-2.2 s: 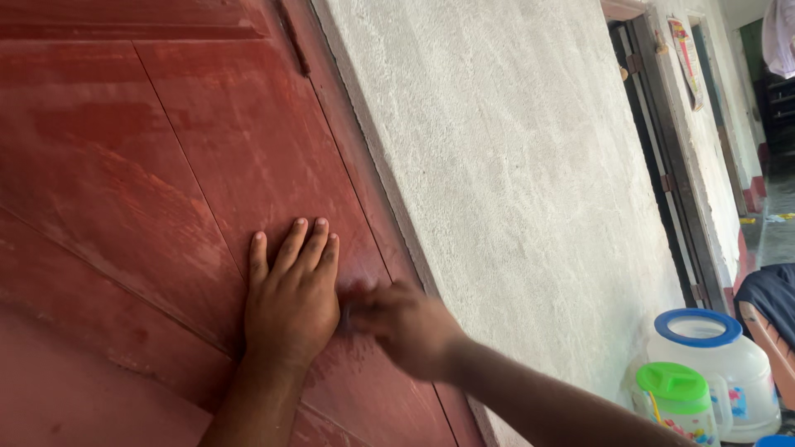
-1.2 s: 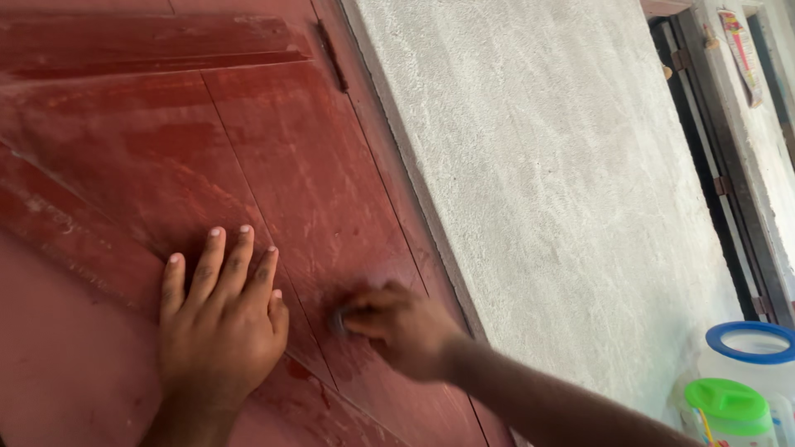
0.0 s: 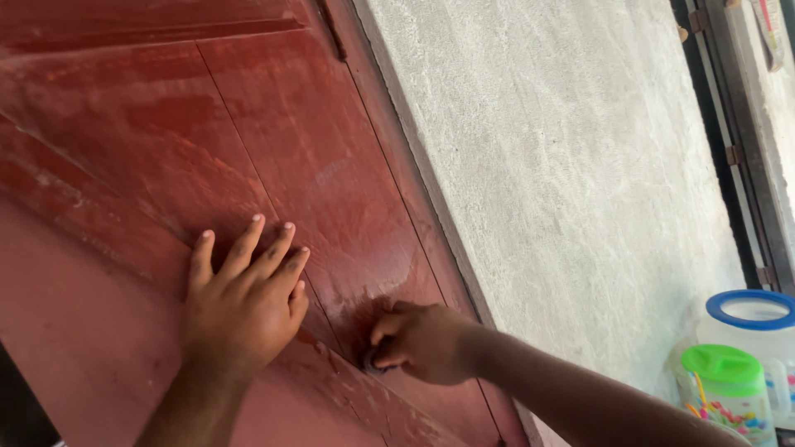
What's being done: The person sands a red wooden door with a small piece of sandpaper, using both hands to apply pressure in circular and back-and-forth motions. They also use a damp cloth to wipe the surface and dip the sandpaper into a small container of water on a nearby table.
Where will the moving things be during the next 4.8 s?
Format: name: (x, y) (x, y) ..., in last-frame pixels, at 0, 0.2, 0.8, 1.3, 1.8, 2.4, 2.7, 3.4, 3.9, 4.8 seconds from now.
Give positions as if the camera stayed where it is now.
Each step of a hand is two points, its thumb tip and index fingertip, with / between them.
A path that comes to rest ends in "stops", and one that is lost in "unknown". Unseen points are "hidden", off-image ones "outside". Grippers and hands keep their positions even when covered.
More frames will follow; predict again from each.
small grey-purple cloth: (373, 360) (340, 337) (153, 300) outside outside outside outside outside outside outside
left hand: (299, 279)/(297, 251) (300, 280)/(296, 254) (88, 303)/(89, 296) outside outside outside outside outside outside outside
right hand: (393, 363)/(365, 361) (369, 360)/(339, 344) (157, 299)/(168, 277) outside (73, 240)/(30, 178) (84, 248)/(37, 188) (81, 245)/(41, 190) (82, 248)/(42, 187) (86, 253)/(45, 194) (87, 254)/(44, 192)

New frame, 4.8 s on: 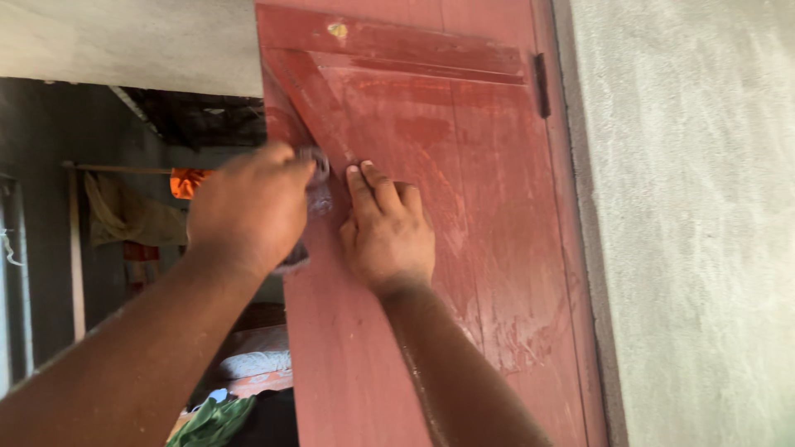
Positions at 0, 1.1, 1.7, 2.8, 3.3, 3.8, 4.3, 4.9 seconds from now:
small grey-purple cloth: (313, 171) (311, 183) (303, 244) (342, 232) (311, 164) (339, 198) (329, 269) (371, 337)
left hand: (304, 177)/(300, 183) (297, 200)/(298, 200) (290, 269)/(307, 246) (325, 261)/(342, 246) (299, 170)/(306, 169) (325, 214)/(337, 204) (377, 319)/(377, 316) (405, 377)/(400, 375)
right hand: (354, 218)/(352, 165) (376, 243)/(379, 191) (377, 242)/(378, 197) (388, 230)/(392, 202) (388, 228)/(391, 205) (394, 230)/(393, 221) (410, 250)/(389, 220) (418, 408)/(409, 378)

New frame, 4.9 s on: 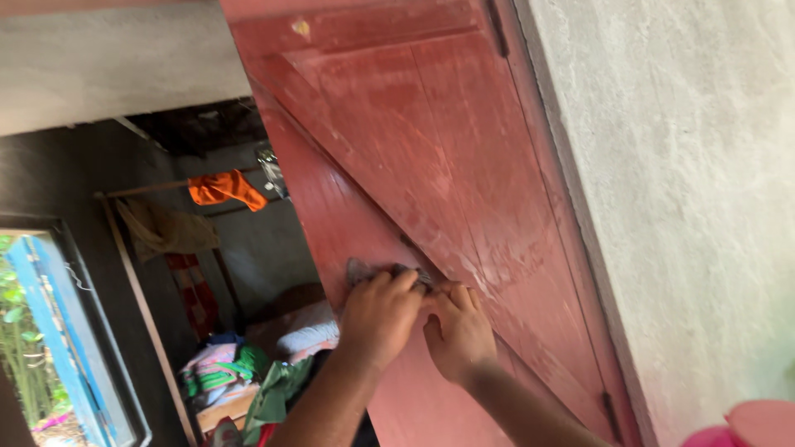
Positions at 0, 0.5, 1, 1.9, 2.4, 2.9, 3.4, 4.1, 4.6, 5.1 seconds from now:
small grey-purple cloth: (385, 273) (387, 299) (372, 264) (366, 290) (356, 299) (353, 323) (367, 329) (394, 310) (407, 298) (406, 280)
left hand: (417, 297)/(413, 297) (401, 326)/(407, 309) (365, 283)/(371, 269) (331, 288)/(338, 295) (333, 295)/(345, 296) (336, 297)/(351, 302) (334, 296)/(343, 300) (378, 298)/(359, 281) (376, 298)/(353, 289) (373, 301)/(351, 293)
right hand: (433, 319)/(422, 299) (431, 309)/(416, 292) (410, 342)/(410, 304) (378, 320)/(360, 279) (362, 327)/(351, 289) (371, 349)/(350, 316) (390, 352)/(366, 320) (406, 335)/(387, 306) (425, 323)/(407, 293) (420, 312)/(412, 276)

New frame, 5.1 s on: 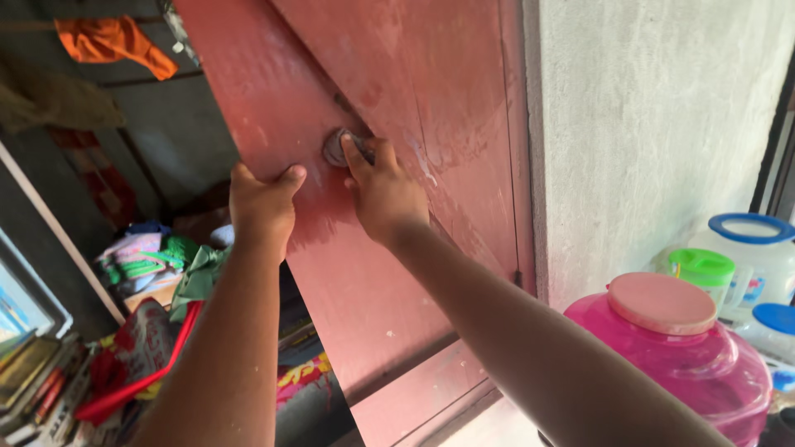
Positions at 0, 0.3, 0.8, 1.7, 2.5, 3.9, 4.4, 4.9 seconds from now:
small grey-purple cloth: (339, 148) (349, 193) (357, 172) (347, 141) (343, 236) (330, 250) (331, 275) (330, 289)
left hand: (301, 170)/(275, 160) (302, 172)/(276, 167) (301, 171)/(271, 164) (302, 168)/(276, 160) (301, 168)/(275, 161) (308, 172)/(277, 164) (304, 233)/(315, 230) (310, 272)/(324, 261)
right hand: (354, 184)/(347, 143) (368, 221)/(353, 180) (368, 210)/(362, 163) (367, 177)/(346, 136) (371, 261)/(340, 226) (358, 283)/(331, 249) (364, 308)/(330, 268) (355, 325)/(325, 287)

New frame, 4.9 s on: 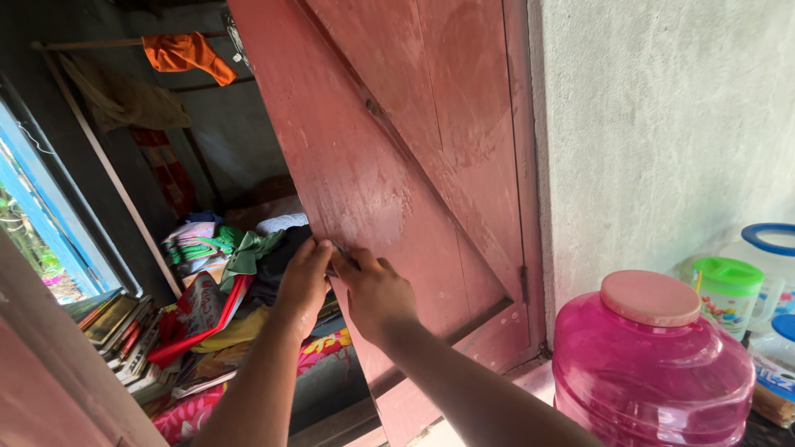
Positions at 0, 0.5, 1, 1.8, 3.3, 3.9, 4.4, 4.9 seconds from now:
small grey-purple cloth: (338, 258) (339, 270) (340, 255) (364, 273) outside outside outside (261, 212)
faded red wooden door shutter with orange streaks: (43, 391) (43, 391) (43, 391) (43, 391) outside hidden hidden hidden
right hand: (356, 288)/(334, 256) (363, 297)/(341, 263) (367, 284)/(347, 248) (384, 295)/(364, 264) outside outside (33, 348)/outside (257, 246)/(271, 192)

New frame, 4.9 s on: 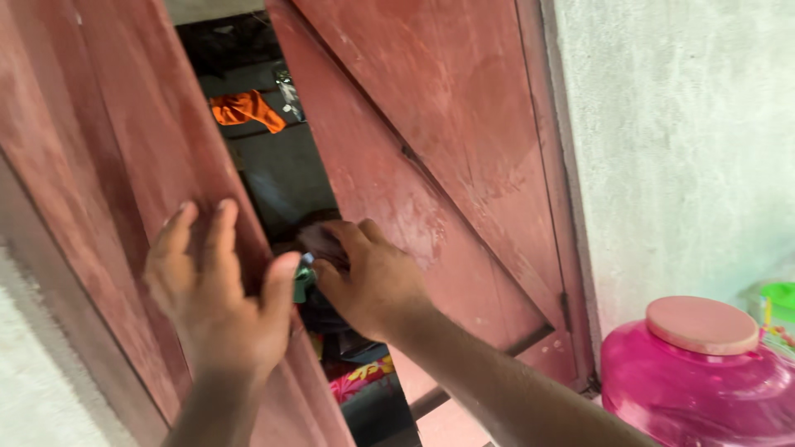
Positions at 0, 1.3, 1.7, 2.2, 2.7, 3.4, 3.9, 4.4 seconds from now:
small grey-purple cloth: (323, 243) (387, 260) (372, 257) (371, 256) (432, 239) (438, 228) (443, 243) (451, 252)
faded red wooden door shutter with orange streaks: (149, 223) (237, 171) (216, 177) (194, 140) (360, 176) stops
left hand: (285, 254)/(228, 209) (350, 214)/(302, 169) (358, 218)/(309, 161) (354, 216)/(328, 165) (406, 233)/(424, 176) (398, 238)/(425, 185) (403, 252)/(424, 188) (405, 253)/(425, 186)
right hand: (320, 270)/(330, 227) (377, 292)/(389, 220) (374, 283)/(373, 221) (379, 277)/(374, 220) (434, 246)/(437, 234) (443, 254)/(441, 227) (453, 268)/(446, 240) (457, 279)/(454, 252)

